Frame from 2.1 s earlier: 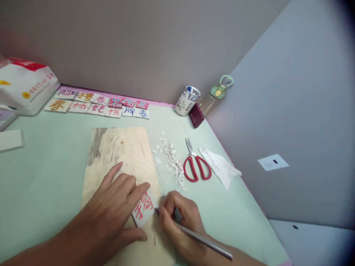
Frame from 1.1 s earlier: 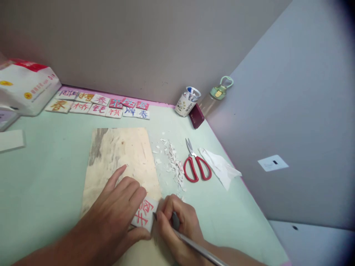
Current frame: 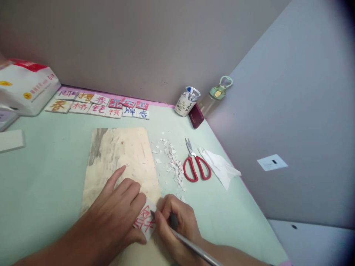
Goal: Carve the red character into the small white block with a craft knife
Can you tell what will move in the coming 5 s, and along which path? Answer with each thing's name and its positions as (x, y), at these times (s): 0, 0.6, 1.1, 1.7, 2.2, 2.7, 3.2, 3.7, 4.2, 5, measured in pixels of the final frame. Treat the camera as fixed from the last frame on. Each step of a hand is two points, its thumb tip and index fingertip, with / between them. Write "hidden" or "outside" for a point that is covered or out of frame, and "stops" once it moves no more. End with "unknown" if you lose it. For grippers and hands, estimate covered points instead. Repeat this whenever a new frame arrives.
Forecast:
small white block with red character: (145, 219) (145, 216) (144, 213) (138, 219) (141, 217) (140, 216) (143, 227) (138, 243) (138, 240) (132, 244)
silver craft knife: (186, 241) (183, 243) (182, 245) (198, 214) (198, 204) (198, 218) (183, 233) (177, 259) (174, 257) (179, 251)
left hand: (141, 235)/(136, 215) (143, 217)/(141, 215) (143, 217)/(142, 213) (121, 227)/(131, 215) (121, 225)/(138, 209) (121, 223)/(138, 209) (130, 232)/(146, 221) (131, 230)/(136, 244) (131, 229)/(138, 238) (123, 226)/(119, 236)
right hand: (159, 211)/(168, 227) (155, 233)/(158, 247) (155, 215)/(157, 229) (166, 205)/(173, 212) (170, 194)/(158, 190) (166, 219)/(172, 210) (140, 250)/(154, 216) outside/(146, 239) (128, 264)/(143, 236) outside/(147, 231)

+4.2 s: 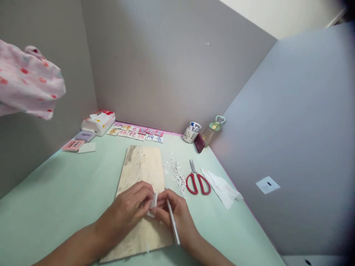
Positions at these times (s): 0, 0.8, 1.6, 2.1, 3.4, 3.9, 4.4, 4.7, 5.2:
silver craft knife: (172, 219) (176, 214) (178, 208) (175, 217) (175, 218) (180, 211) (182, 210) stops
left hand: (148, 198)/(152, 205) (145, 194)/(142, 199) (140, 180)/(136, 187) (150, 198)/(153, 200) (149, 193)/(148, 202) (147, 181)/(148, 190) (146, 178)/(151, 184) (145, 177)/(151, 183) (138, 172)/(140, 175)
right hand: (147, 210)/(154, 206) (149, 214)/(157, 204) (153, 207)/(161, 201) (148, 218)/(158, 208) (147, 217)/(157, 208) (154, 207)/(161, 201) (157, 204)/(162, 199) (158, 204)/(163, 198) (160, 201)/(165, 197)

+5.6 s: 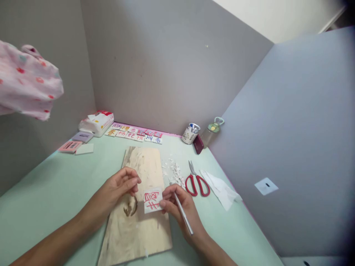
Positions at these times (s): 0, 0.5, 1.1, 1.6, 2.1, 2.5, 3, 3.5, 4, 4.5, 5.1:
small white block with red character: (153, 200) (143, 192) hidden hidden (139, 190) (140, 187) (143, 192) (143, 194) (143, 193) stops
silver craft knife: (181, 209) (163, 215) (157, 186) (157, 186) (157, 186) (156, 193) (179, 188) (170, 176) (171, 180) stops
right hand: (157, 202)/(163, 199) (157, 209)/(153, 196) (197, 157)/(196, 157) (203, 139)/(204, 139) (191, 156)/(189, 157) (151, 209)/(157, 212) (174, 184)/(166, 185) (156, 175)/(158, 181) (158, 179)/(161, 184) stops

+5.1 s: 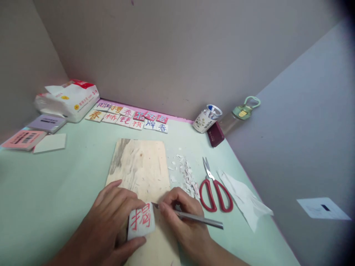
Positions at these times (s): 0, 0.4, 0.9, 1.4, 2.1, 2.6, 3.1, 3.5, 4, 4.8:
small white block with red character: (141, 220) (141, 220) (141, 220) (142, 221) (142, 223) (139, 226) (138, 230) stops
silver craft knife: (187, 216) (187, 224) (187, 225) (188, 224) (188, 228) (188, 227) (187, 238) (186, 238) (187, 237) (190, 224)
left hand: (140, 229)/(147, 211) (141, 228)/(148, 211) (140, 226)/(146, 211) (140, 226)/(146, 212) (143, 227)/(150, 204) (145, 224)/(148, 214) (139, 212)/(145, 224) (128, 202)/(132, 208) (129, 225)/(132, 203) (121, 233)/(130, 222)
right hand: (163, 205)/(167, 214) (162, 208)/(169, 218) (160, 208)/(168, 219) (161, 207)/(168, 220) (160, 213)/(168, 223) (161, 213)/(170, 224) (161, 219)/(169, 231) (160, 220)/(168, 233) (159, 221)/(168, 231) (159, 216)/(168, 223)

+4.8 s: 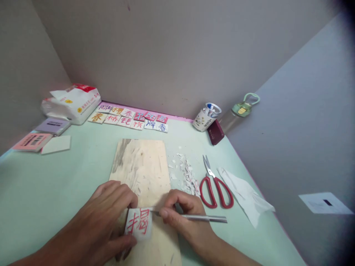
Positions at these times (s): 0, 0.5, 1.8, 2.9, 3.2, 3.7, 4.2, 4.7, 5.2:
small white block with red character: (139, 224) (137, 223) (99, 245) outside outside outside outside outside (130, 262)
silver craft knife: (189, 217) (193, 206) outside outside outside outside outside outside outside
left hand: (124, 228)/(133, 217) (123, 228)/(138, 212) (94, 256)/(92, 241) outside/(128, 263) outside/(129, 262) outside/(129, 263) outside/(128, 263) outside/(128, 261) outside
right hand: (159, 210)/(168, 218) (165, 198)/(162, 195) (153, 250)/(142, 237) outside outside outside outside outside outside

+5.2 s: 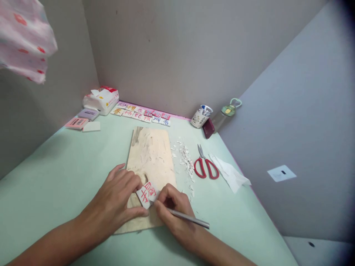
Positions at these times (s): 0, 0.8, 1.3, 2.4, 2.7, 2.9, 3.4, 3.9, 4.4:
small white block with red character: (146, 194) (144, 197) (143, 199) (145, 199) (142, 191) (143, 190) (141, 189) (140, 192) (139, 188)
silver craft knife: (179, 214) (180, 213) (179, 221) (189, 210) (173, 218) (182, 205) (175, 191) (176, 169) (164, 194)
left hand: (142, 204)/(137, 196) (144, 204)/(136, 201) (137, 209)/(144, 193) (141, 211)/(150, 189) (139, 197)/(150, 181) (138, 194)/(149, 179) (139, 199)/(147, 177) (141, 197)/(144, 183) (139, 194)/(143, 179)
right hand: (157, 203)/(163, 210) (156, 202)/(164, 207) (155, 204)/(163, 211) (165, 191)/(170, 200) (159, 197)/(158, 206) (161, 191)/(164, 200) (166, 204)/(161, 178) (182, 186)/(169, 181) (173, 196)/(161, 194)

